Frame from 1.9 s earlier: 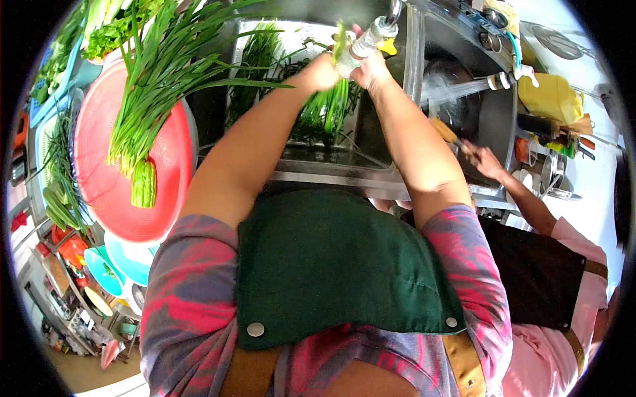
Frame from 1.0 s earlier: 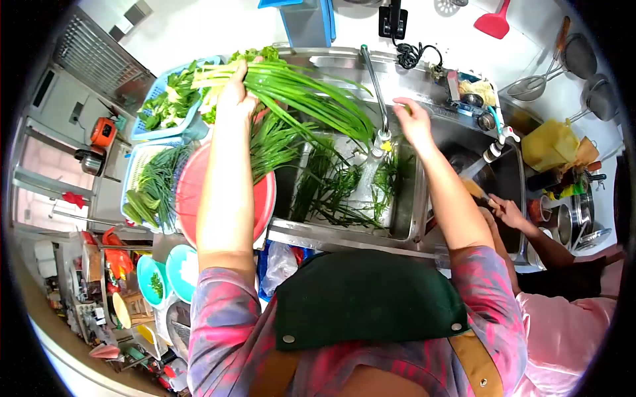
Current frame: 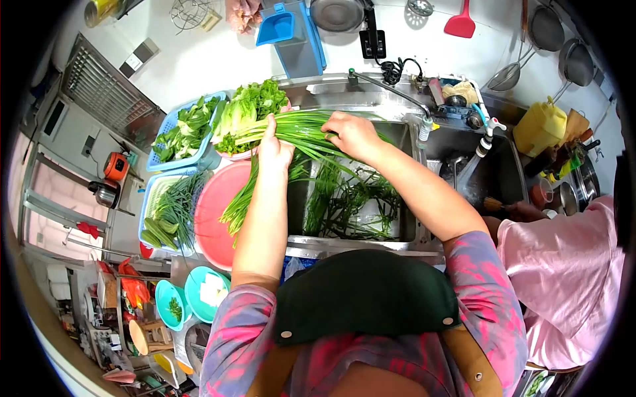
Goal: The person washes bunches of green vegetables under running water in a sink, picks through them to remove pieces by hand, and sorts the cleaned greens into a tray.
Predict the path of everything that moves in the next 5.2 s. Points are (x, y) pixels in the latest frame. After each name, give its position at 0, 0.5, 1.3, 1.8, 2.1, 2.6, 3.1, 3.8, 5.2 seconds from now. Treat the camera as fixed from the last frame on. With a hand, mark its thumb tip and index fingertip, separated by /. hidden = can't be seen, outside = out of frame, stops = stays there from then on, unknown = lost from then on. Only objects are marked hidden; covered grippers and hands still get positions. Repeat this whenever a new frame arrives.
bunch of garlic chives: (303, 131) (314, 145) (273, 119) (300, 127) (299, 128) (284, 116) (279, 109) (283, 116) (299, 152)
left hand: (268, 118)/(281, 111) (286, 120)/(291, 116) (213, 145)/(223, 131) (231, 138)/(242, 125) (232, 139)/(244, 126) (228, 147)/(240, 132) (224, 143)/(233, 131) (230, 145)/(239, 132) (207, 151)/(229, 143)
right hand: (332, 136)/(327, 130) (338, 138)/(338, 133) (373, 186)/(376, 180) (328, 152)/(332, 148) (325, 156)/(330, 151) (358, 160)/(358, 157) (382, 139)/(381, 132) (355, 123)/(349, 115) (404, 162)/(404, 161)

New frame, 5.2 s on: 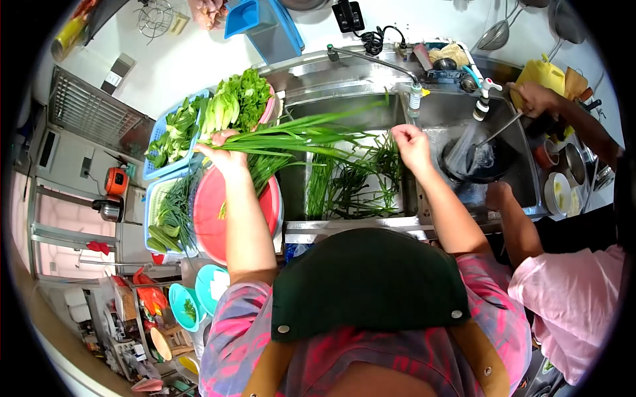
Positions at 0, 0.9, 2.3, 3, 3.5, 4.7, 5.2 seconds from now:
bunch of garlic chives: (283, 137) (296, 149) (288, 152) (272, 133) (276, 129) (275, 112) (262, 112)
left hand: (191, 152)/(211, 139) (193, 143)/(209, 140) (187, 142)/(205, 138) (181, 154)/(196, 154) (193, 140)/(210, 138) (203, 137)/(220, 129) (211, 152)/(217, 140)
right hand: (394, 133)/(394, 132) (383, 136)/(382, 132) (391, 135)/(391, 130) (407, 137)/(406, 133) (330, 144)/(330, 136) (411, 95)/(407, 92) (382, 158)/(382, 153)

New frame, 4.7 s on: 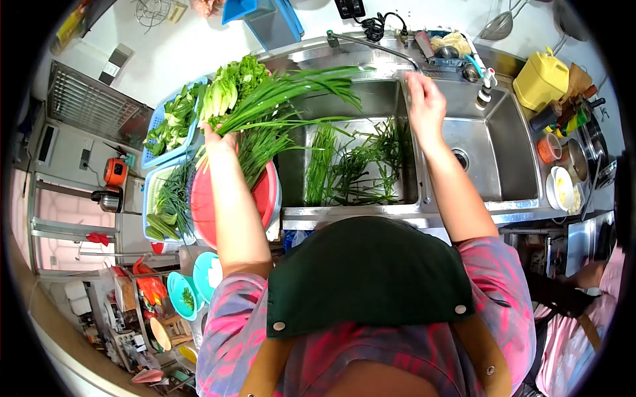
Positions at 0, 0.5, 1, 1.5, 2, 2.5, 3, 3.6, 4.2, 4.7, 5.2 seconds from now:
bunch of garlic chives: (273, 97) (260, 97) (276, 98) (268, 108) (252, 150) (251, 157) (257, 154) stops
bunch of garlic chives: (320, 166) (320, 166) (320, 166) (320, 166) (320, 166) (320, 166) (320, 166) (324, 133) (345, 144) (338, 132) (331, 147)
swivel faucet with filter nozzle: (400, 55) (400, 55) (400, 55) (400, 55) (400, 55) (400, 55) (400, 55) (353, 81) (369, 91) stops
left hand: (200, 123)/(217, 115) (209, 138)/(215, 125) (218, 131)/(226, 127) (212, 131)/(215, 122) (213, 180)/(220, 174) (208, 193)/(214, 193) (239, 185)/(237, 180) (318, 161)/(316, 166) (344, 167)/(335, 162) (353, 143)/(358, 136) (349, 152)/(356, 152)
right hand: (412, 79)/(407, 76) (381, 143)/(381, 138) (348, 75)/(346, 69) (385, 69)/(385, 61) (406, 136)/(405, 135) (393, 156)/(393, 155) (398, 109)/(407, 112) (367, 109)/(365, 98) (409, 163)/(406, 161) (355, 137)/(358, 131) (358, 138)/(364, 137)

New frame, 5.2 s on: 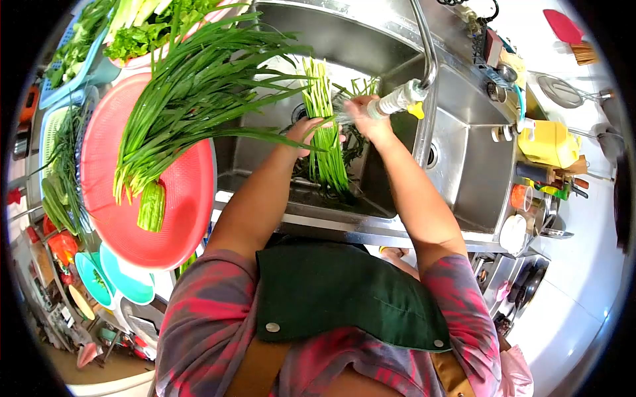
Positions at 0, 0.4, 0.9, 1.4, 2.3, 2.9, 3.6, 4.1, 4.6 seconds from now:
left hand: (328, 122)/(336, 124) (335, 126)/(339, 124) (338, 133)/(341, 121) (337, 129)/(340, 120) (332, 121)/(329, 117) (340, 132)/(337, 124) (319, 107)/(325, 108) (324, 119)/(333, 114) (328, 118)/(341, 116)
right hand: (347, 105)/(353, 104) (351, 101)/(347, 104) (348, 110)/(345, 109) (337, 117)/(337, 117) (348, 117)/(348, 114) (342, 122)/(351, 123) (360, 120)/(356, 123) (361, 114)/(364, 108) (342, 117)/(342, 119)

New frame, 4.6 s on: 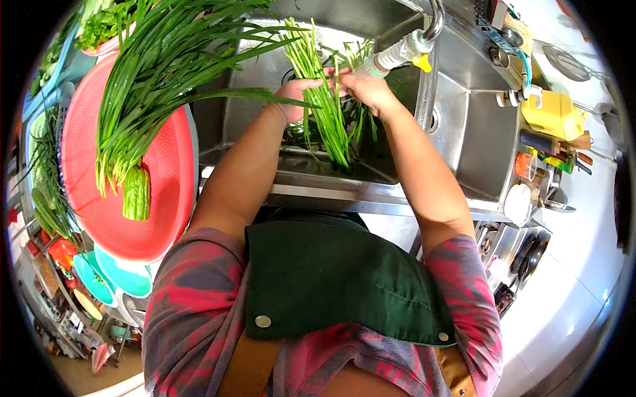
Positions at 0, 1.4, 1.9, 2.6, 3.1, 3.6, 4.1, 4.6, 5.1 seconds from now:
left hand: (321, 79)/(335, 76) (326, 87)/(329, 85) (334, 99)/(336, 93) (317, 95)/(312, 93) (328, 97)/(331, 97) (324, 98)/(327, 99) (324, 92)/(331, 93) (321, 88)/(330, 89) (319, 80)/(328, 86)
right hand: (336, 77)/(337, 79) (347, 73)/(351, 67) (334, 72)/(339, 71) (373, 58)/(365, 62) (345, 70)/(347, 72) (370, 70)/(370, 71) (348, 70)/(342, 71) (347, 74)/(347, 77) (366, 72)/(367, 71)

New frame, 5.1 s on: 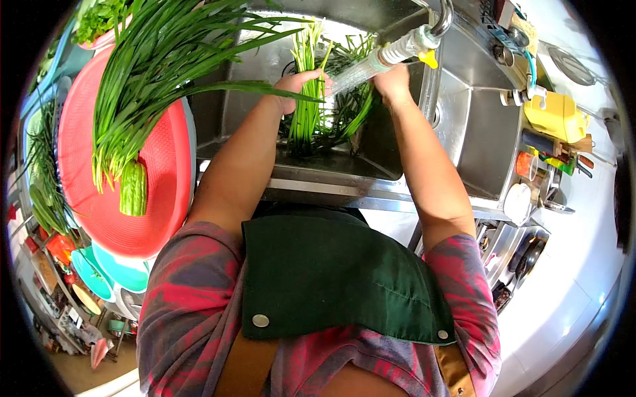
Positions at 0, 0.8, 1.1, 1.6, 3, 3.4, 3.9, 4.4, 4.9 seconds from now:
bunch of garlic chives: (310, 93) (313, 88) (298, 89) (323, 99) (315, 95) (325, 112) (327, 115) (331, 112) (333, 114)
left hand: (321, 72)/(330, 79) (329, 82)/(329, 80) (306, 65)/(306, 66) (322, 71)/(335, 75) (325, 88)/(321, 88) (313, 99)/(301, 99) (310, 94)/(305, 96) (332, 93)/(336, 93) (327, 96)/(319, 94)
right hand: (369, 65)/(370, 65) (338, 78)/(343, 78) (357, 86)/(362, 83) (326, 79)/(330, 75) (356, 81)/(357, 83) (354, 92)/(360, 85) (378, 63)/(376, 62) (355, 68)/(355, 68) (376, 67)/(372, 66)

